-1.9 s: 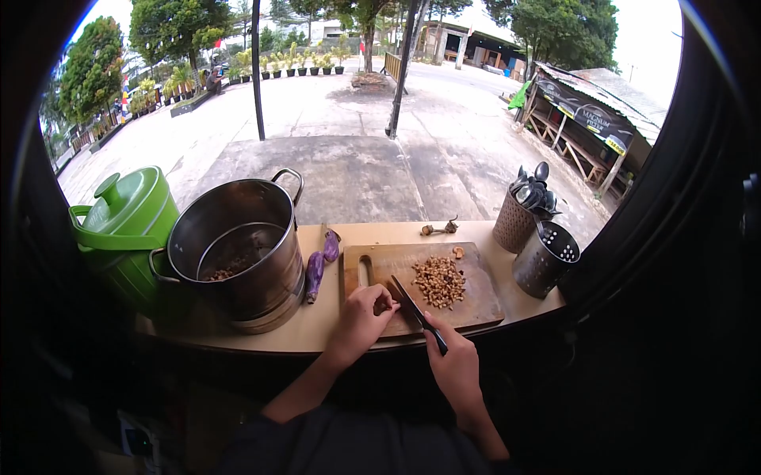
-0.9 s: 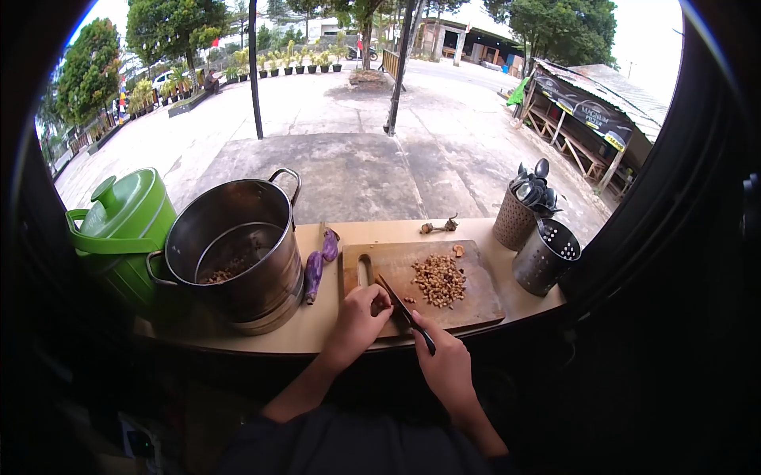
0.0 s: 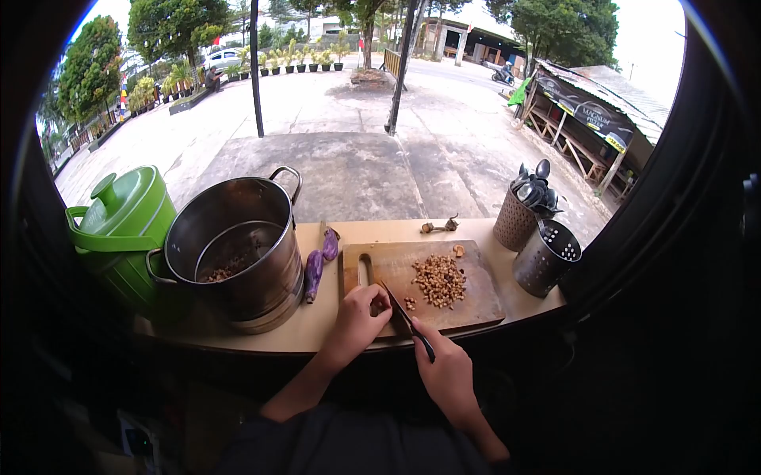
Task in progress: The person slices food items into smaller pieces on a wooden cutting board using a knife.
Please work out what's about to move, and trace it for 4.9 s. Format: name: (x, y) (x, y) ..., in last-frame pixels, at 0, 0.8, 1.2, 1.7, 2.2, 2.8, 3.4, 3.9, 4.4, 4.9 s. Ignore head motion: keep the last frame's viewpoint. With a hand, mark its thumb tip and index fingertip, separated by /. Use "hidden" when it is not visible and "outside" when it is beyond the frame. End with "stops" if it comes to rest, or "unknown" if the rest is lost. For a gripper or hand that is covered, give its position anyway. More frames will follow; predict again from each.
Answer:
black-handled kitchen knife: (409, 322) (416, 323) (414, 326) (417, 322) (418, 324) (426, 321) (430, 321) (456, 301) (487, 290) (504, 263)
left hand: (389, 310)/(384, 304) (387, 309)/(387, 300) (386, 308)/(386, 299) (389, 308)/(387, 301) (390, 306)/(388, 297) (392, 310)/(391, 304) (382, 298)/(387, 293) (418, 303)/(435, 285) (435, 275)/(432, 268) (458, 253)/(455, 238)
right hand: (416, 341)/(417, 319) (425, 342)/(427, 324) (423, 344)/(424, 324) (424, 342)/(425, 323) (425, 342)/(426, 324) (431, 341)/(433, 323) (438, 338)/(444, 325) (463, 311)/(471, 298) (489, 298)/(496, 286) (507, 277)/(508, 272)

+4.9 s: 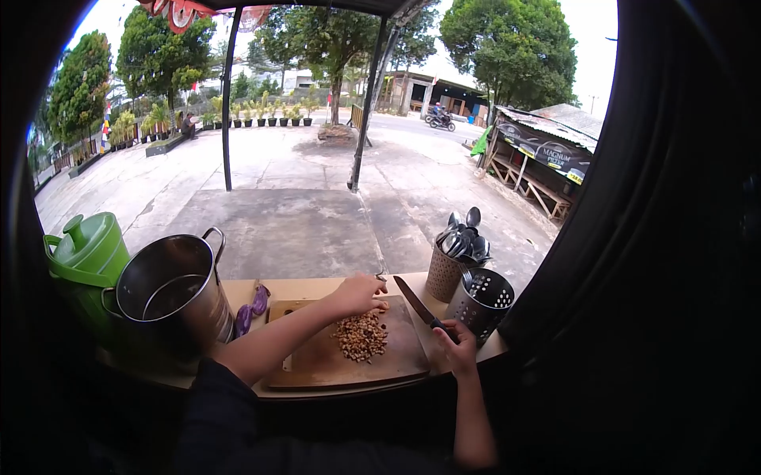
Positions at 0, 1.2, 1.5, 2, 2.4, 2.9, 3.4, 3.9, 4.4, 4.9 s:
black-handled kitchen knife: (429, 316) (362, 367) (350, 364) (375, 348) (395, 345) (383, 355) (376, 366) (366, 367) (358, 370) (351, 359)
brown food slice: hidden (312, 291) (310, 293) (332, 327) (332, 335) (337, 342) (341, 350) stops
round tan food slice: (383, 305) (308, 290) (310, 296) (318, 323) (325, 342) hidden hidden hidden (323, 340) (323, 340)
left hand: (384, 309)/(381, 294) (314, 298)/(313, 289) (312, 297)/(311, 284) (332, 327)/(330, 320) (332, 336)/(328, 331) (334, 340)/(335, 340) (339, 355)/(337, 342) (341, 366)/(340, 352) stops
right hand: (433, 329)/(435, 325) (374, 384)/(377, 365) (363, 380)/(363, 362) (386, 364)/(391, 349) (397, 367)/(405, 352) (386, 374)/(394, 361) (382, 388)/(379, 358) (375, 389)/(369, 360) (368, 391)/(362, 362) (358, 377)/(353, 350)

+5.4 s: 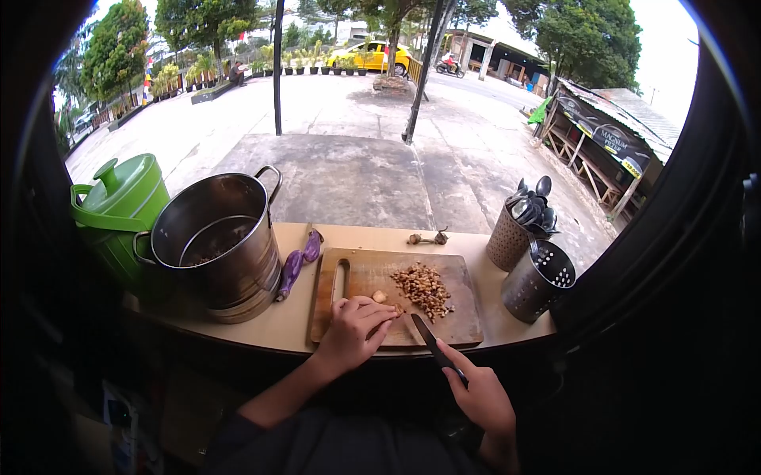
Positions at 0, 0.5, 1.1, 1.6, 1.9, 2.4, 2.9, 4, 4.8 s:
black-handled kitchen knife: (436, 349) (445, 355) (410, 342) (401, 331) (415, 337) (405, 342) (414, 340) (412, 342) (403, 338)
brown food slice: (398, 312) (399, 314) (390, 320) (388, 321) (389, 319) (389, 318) (387, 319) stops
left hand: (388, 327)/(395, 312) (393, 319)/(391, 311) (386, 323)/(379, 318) stops
right hand: (443, 372)/(441, 340) (450, 376)/(453, 345) (421, 373)/(416, 342) (416, 363)/(408, 332) (425, 364)/(419, 333) (412, 367)/(409, 344) (422, 366)/(420, 344) (421, 366)/(418, 344) (411, 363)/(409, 341)

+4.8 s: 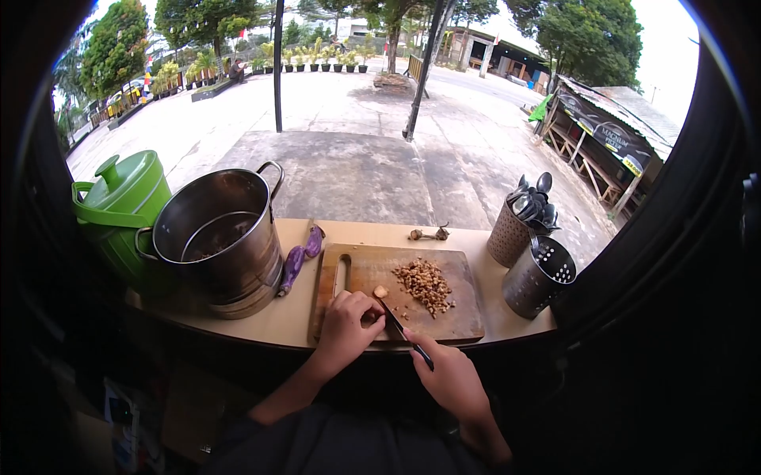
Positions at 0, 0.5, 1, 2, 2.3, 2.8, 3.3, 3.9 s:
black-handled kitchen knife: (404, 332) (428, 340) (421, 330) (377, 316) (386, 331) (394, 343) (402, 332) (383, 325)
round tan food slice: (380, 291) (380, 291) (376, 299) (373, 304) stops
left hand: (383, 319)/(378, 314) (379, 312)/(377, 307) (379, 307)/(373, 292) (370, 332)/(369, 307) stops
right hand: (413, 358)/(411, 336) (433, 363)/(431, 336) (426, 353)/(426, 326) (385, 344)/(383, 316) (393, 356)/(392, 329) (400, 370)/(399, 344) (403, 359)/(404, 334) (390, 350)/(386, 323)

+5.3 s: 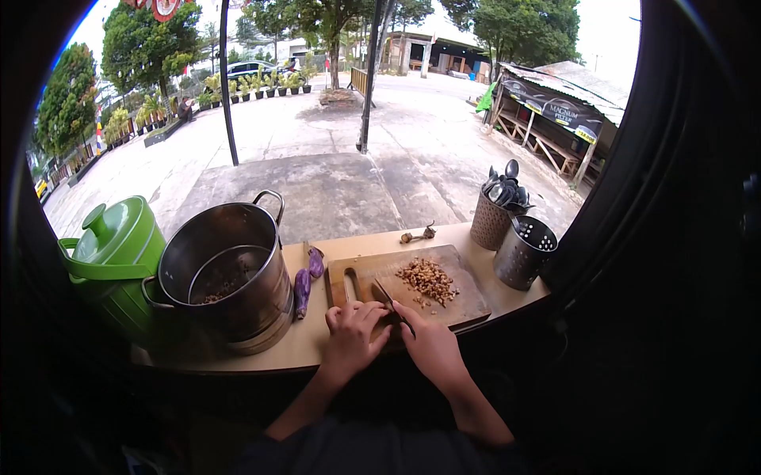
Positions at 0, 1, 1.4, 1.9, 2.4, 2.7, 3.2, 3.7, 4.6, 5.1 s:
black-handled kitchen knife: (396, 308) (439, 333) (416, 336) (412, 334) (400, 317) (418, 337) (404, 328) (410, 337) (401, 321) (420, 342)
right hand: (402, 329)/(398, 306) (444, 353)/(444, 329) (423, 360)/(420, 335) (421, 356)/(415, 333) (412, 339)/(405, 317) (431, 360)/(423, 337) (413, 354)/(404, 329) (417, 361)/(413, 334) (410, 343)/(403, 318) (435, 368)/(427, 341)

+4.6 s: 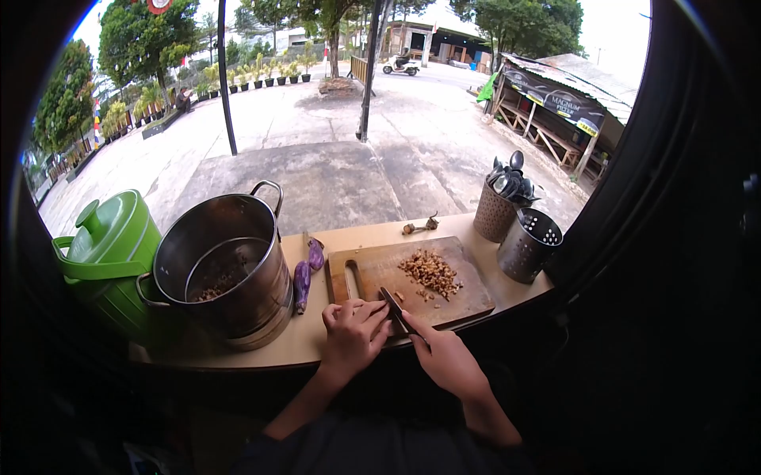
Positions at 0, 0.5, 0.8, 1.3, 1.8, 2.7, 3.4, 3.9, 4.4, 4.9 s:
black-handled kitchen knife: (404, 316) (424, 338) (428, 340) (426, 339) (412, 340) (399, 328) (406, 328) (392, 322) (400, 325) (386, 314)
left hand: (387, 326)/(386, 308) (386, 322)/(387, 305) (382, 308)/(388, 295) (388, 320)/(378, 313) (383, 320)/(378, 317) (381, 321)/(375, 320) stops
right hand: (414, 339)/(407, 313) (439, 365)/(431, 337) (440, 366)/(434, 337) (433, 362)/(426, 335) (425, 366)/(415, 339) (412, 355)/(400, 328) (417, 352)/(409, 324) (405, 349)/(395, 322) (410, 350)/(403, 321) (398, 338)/(389, 311)

